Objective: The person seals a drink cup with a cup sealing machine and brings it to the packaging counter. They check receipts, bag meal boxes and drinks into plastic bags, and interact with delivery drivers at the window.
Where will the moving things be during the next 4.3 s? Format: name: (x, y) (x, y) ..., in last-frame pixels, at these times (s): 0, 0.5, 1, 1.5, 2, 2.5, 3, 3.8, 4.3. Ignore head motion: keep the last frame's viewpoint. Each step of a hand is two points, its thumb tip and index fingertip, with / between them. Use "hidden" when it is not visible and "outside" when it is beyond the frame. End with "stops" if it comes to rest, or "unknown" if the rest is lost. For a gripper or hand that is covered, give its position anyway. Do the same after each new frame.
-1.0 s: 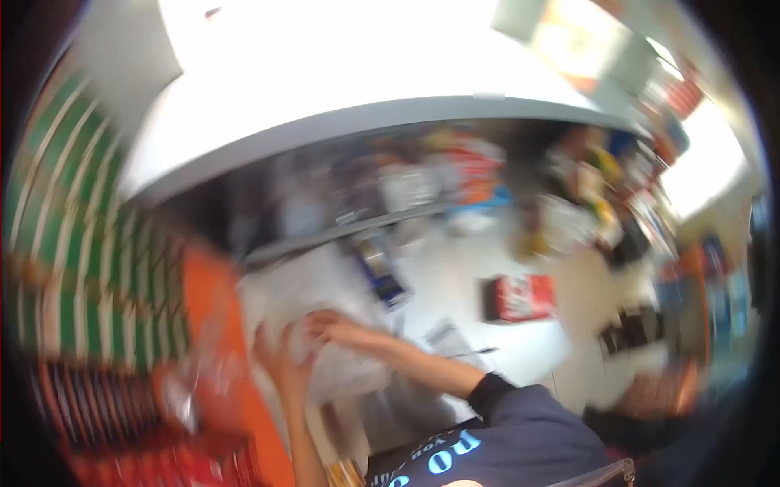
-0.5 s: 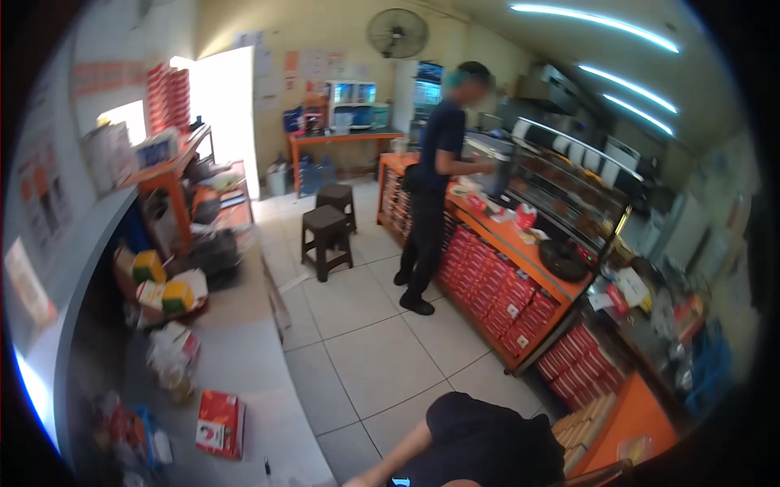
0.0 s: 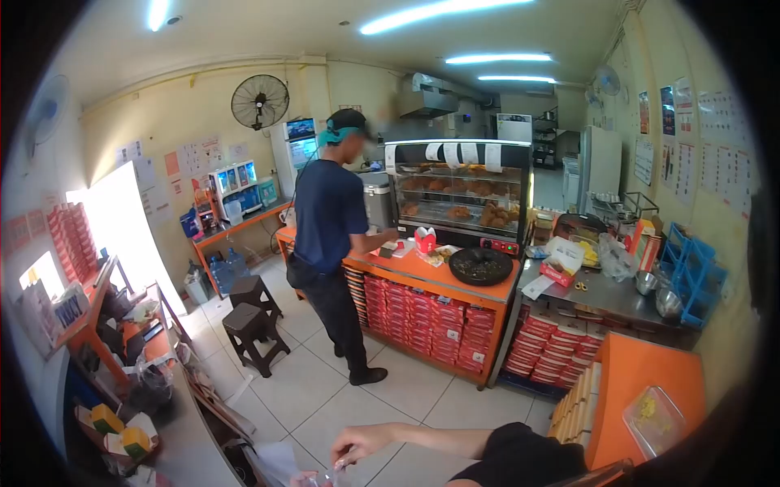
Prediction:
red meal box: outside outside outside outside outside outside outside (241, 484) outside
clear plastic bag: (327, 478) (382, 485) outside outside outside outside outside outside outside
left hand: (337, 472)/(320, 459) outside outside outside outside outside outside outside outside
right hand: (345, 474)/(341, 468) outside outside outside outside outside outside outside outside

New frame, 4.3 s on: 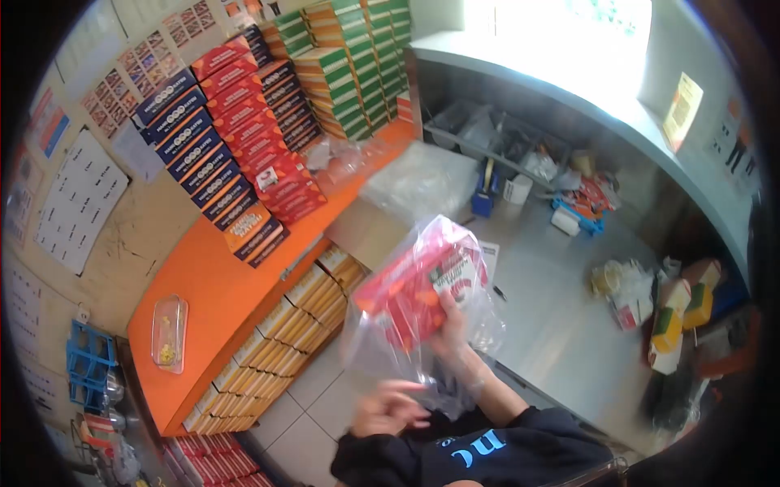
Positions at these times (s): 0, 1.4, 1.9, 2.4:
red meal box: (420, 286) (412, 232) (420, 219) (420, 219)
clear plastic bag: (420, 317) (404, 241) (402, 225) (402, 225)
left hand: (401, 403)/(409, 390) (357, 197)/(366, 192) (434, 112)/(446, 108) (540, 166)/(552, 146)
right hand: (445, 289)/(423, 279) (467, 193)/(470, 194) (541, 175)/(544, 175) (545, 168)/(547, 167)

